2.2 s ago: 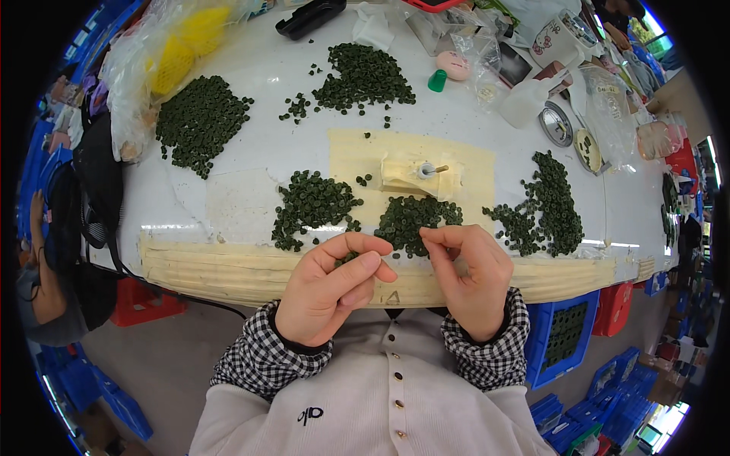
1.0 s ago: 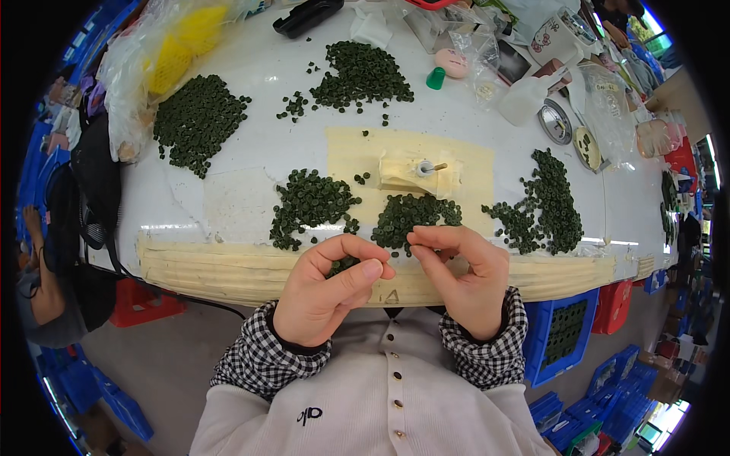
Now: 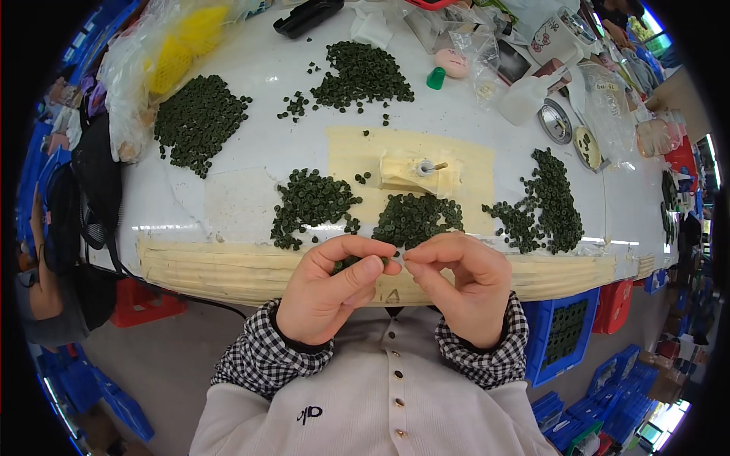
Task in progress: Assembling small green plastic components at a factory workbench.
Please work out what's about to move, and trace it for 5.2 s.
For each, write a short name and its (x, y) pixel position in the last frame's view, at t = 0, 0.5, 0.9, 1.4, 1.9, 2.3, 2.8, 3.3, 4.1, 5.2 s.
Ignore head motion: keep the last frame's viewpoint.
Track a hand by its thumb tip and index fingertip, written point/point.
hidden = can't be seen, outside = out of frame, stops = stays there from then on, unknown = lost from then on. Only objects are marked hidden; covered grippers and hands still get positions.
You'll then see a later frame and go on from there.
handful of small green plastic parts: (346, 263) (342, 267) (339, 271) (344, 277) (358, 282) (353, 282) (344, 282) (336, 292) (339, 295) (395, 261)
small green plastic disc: (404, 259) (400, 262) (394, 265) (399, 272) (406, 286) (405, 275) (395, 270) (389, 276) (388, 279) hidden
small green plastic cap: (387, 261) (389, 265) (390, 265) (396, 272) (406, 286) (404, 275) (395, 270) (389, 276) (388, 279) hidden
left hand: (369, 263)/(383, 251) (385, 276)/(384, 255) (385, 276)/(384, 260) (387, 283)/(392, 265) (390, 288)/(400, 290) (390, 279)/(397, 273) (385, 279)/(390, 270) (377, 280)/(386, 267) (377, 285)/(384, 274) (407, 224)/(435, 220)
right hand: (417, 265)/(414, 252) (410, 267)/(412, 258) (405, 269)/(406, 258) (411, 276)/(410, 263) (402, 295)/(417, 278) (415, 274)/(415, 264) (406, 275)/(408, 266) (404, 278)/(402, 268) (401, 277)/(399, 268) (452, 274)/(441, 254)

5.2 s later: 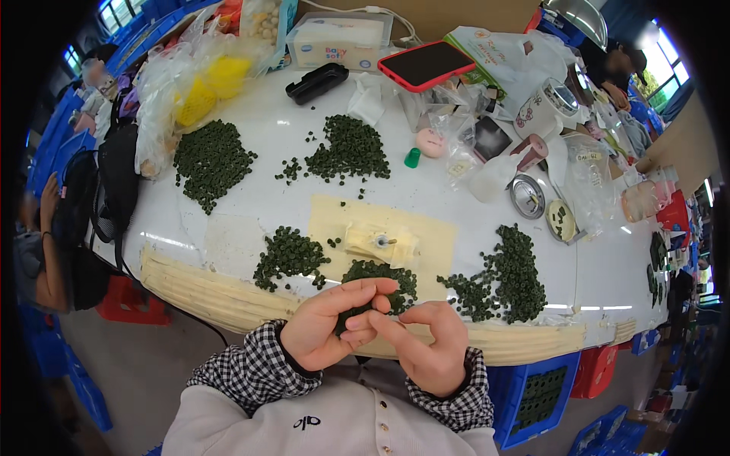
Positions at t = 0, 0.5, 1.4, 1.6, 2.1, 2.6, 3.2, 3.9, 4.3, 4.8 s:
handful of small green plastic parts: (350, 316) (338, 338) hidden hidden (326, 298) (331, 303) (334, 305) (330, 303) (327, 302) (331, 308)
small green plastic cap: hidden hidden (342, 299) (354, 300) (353, 298) (364, 306) (370, 309) (363, 308) (364, 307) (372, 311)
left hand: (365, 287)/(389, 287) (358, 308)/(378, 316) (330, 297)/(350, 295) (340, 299)/(360, 293) (343, 304)/(355, 289) (355, 312)/(364, 297) (361, 315)/(363, 301) (352, 310)/(358, 305) (353, 310)/(359, 304) (362, 315)/(369, 310)
right hand: (399, 334)/(387, 315) (375, 330)/(375, 320) (390, 318)/(391, 310) (388, 322)/(388, 311) (385, 325)/(385, 310) (394, 307)/(395, 305) (382, 303)/(383, 303) (375, 322)/(370, 307) (376, 325)/(371, 309) (378, 315)/(381, 309)

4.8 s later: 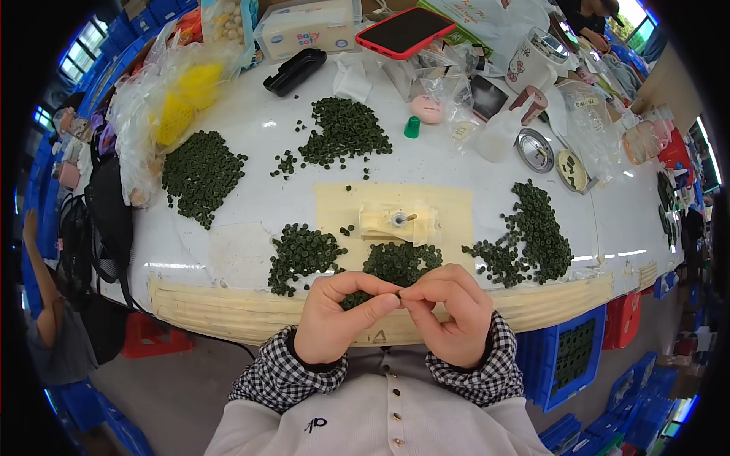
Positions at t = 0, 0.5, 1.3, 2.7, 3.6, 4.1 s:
handful of small green plastic parts: (355, 300) (355, 302) (297, 306) (345, 311) (351, 295) (353, 302)
small green plastic disc: hidden hidden (389, 296) (403, 278) (403, 292) (405, 295)
left hand: (389, 302)/(395, 295) (388, 299)/(394, 292) (295, 273)/(310, 276) (356, 283)/(379, 283) (367, 294)/(385, 280) (375, 302)/(386, 289)
right hand: (406, 299)/(409, 291) (410, 296)/(410, 289) (403, 302)/(403, 292) (420, 290)/(412, 277) (416, 295)/(414, 284) (414, 302)/(413, 290)

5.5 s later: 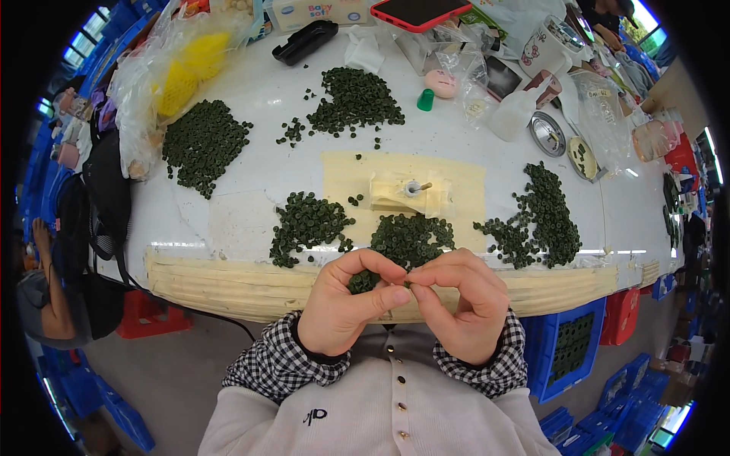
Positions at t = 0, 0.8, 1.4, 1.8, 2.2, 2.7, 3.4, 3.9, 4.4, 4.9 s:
handful of small green plastic parts: (363, 282) (360, 285) (366, 288) (361, 291) (357, 295) (357, 293) (356, 296) (345, 284) (312, 286) (310, 287)
small green plastic disc: (408, 284) (408, 281) (410, 294) (409, 287) (408, 291) (407, 287) (406, 286) (390, 274) hidden hidden
small green plastic disc: hidden hidden hidden hidden hidden hidden hidden hidden (383, 272) (397, 266)
left hand: (400, 295)/(397, 276) (394, 284)/(401, 273) (397, 290)/(405, 286) (398, 291)/(405, 287) (396, 294)/(402, 292) (395, 288)/(400, 288) (395, 291)/(398, 286) (374, 276)/(383, 276) (308, 247)/(328, 238) (308, 245)/(328, 233)
right hand: (420, 286)/(421, 276) (420, 283)/(421, 271) (417, 298)/(419, 284) (415, 292)/(421, 280) (413, 294)/(423, 286) (415, 288)/(419, 281) (416, 290)/(421, 282) (418, 281)/(425, 269) (396, 280)/(400, 272) (411, 271)/(414, 269)

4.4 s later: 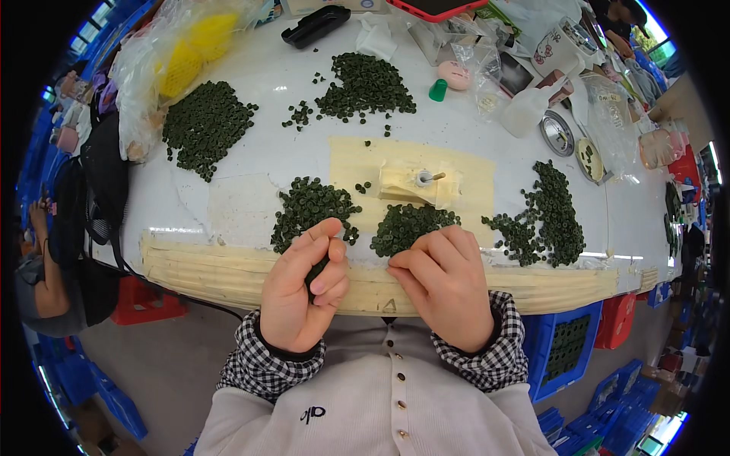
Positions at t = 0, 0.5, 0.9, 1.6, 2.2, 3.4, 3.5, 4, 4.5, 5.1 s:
handful of small green plastic parts: (315, 275) (312, 276) (365, 285) (363, 293) (363, 273) stops
small green plastic disc: (389, 263) (404, 257) (422, 249) (421, 249) (418, 270) (413, 275) stops
left hand: (312, 234)/(334, 225) (312, 231)/(333, 220) (374, 245)/(407, 240) (382, 259)/(409, 245) (389, 276)/(403, 264) (400, 274)/(409, 266) (398, 273)/(409, 265) (394, 272)/(407, 265) (386, 269)/(390, 270) (393, 271)/(400, 272)
right hand: (402, 271)/(406, 263) (417, 263)/(422, 261) (433, 257)/(440, 248) (437, 264)/(434, 249) (429, 278)/(431, 266) (422, 279)/(427, 269) (420, 281)/(424, 271) (415, 281)/(417, 270) (415, 285)/(414, 270) (417, 286)/(418, 274)

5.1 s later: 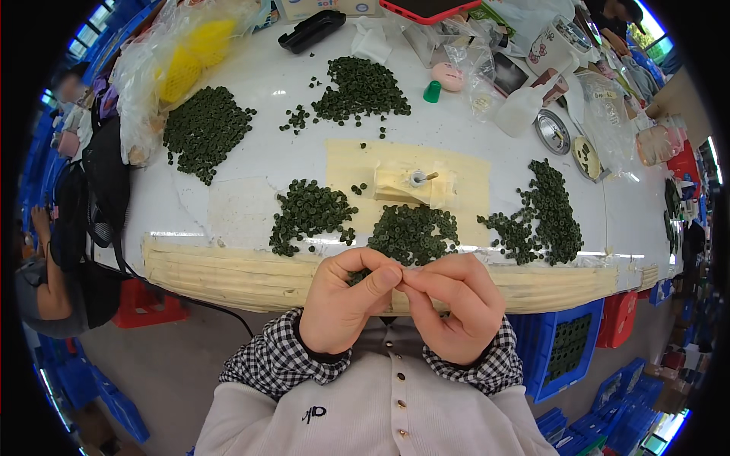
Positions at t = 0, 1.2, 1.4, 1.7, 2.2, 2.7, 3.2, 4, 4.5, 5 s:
handful of small green plastic parts: (358, 277) (362, 282) (361, 284) (361, 284) (363, 287) (295, 263) (302, 269) (313, 280) (302, 266) (291, 252)
small green plastic disc: (403, 274) (409, 274) (409, 272) (407, 273) (408, 276) (335, 238) hidden hidden hidden hidden
left hand: (388, 271)/(395, 271) (396, 279)/(405, 272) (397, 278)/(406, 273) (396, 276)/(406, 273) (396, 280)/(405, 275) (321, 245)/(334, 235) (291, 227)/(307, 222) (344, 274)/(355, 278) (258, 241)/(270, 236) (317, 250)/(325, 229)
right hand: (413, 285)/(412, 273) (419, 276)/(417, 262) (417, 277)/(418, 263) (416, 277)/(419, 268) (418, 280)/(422, 271) (416, 269)/(421, 258) (366, 231)/(378, 233) (367, 286)/(370, 277) (355, 281)/(346, 249) outside

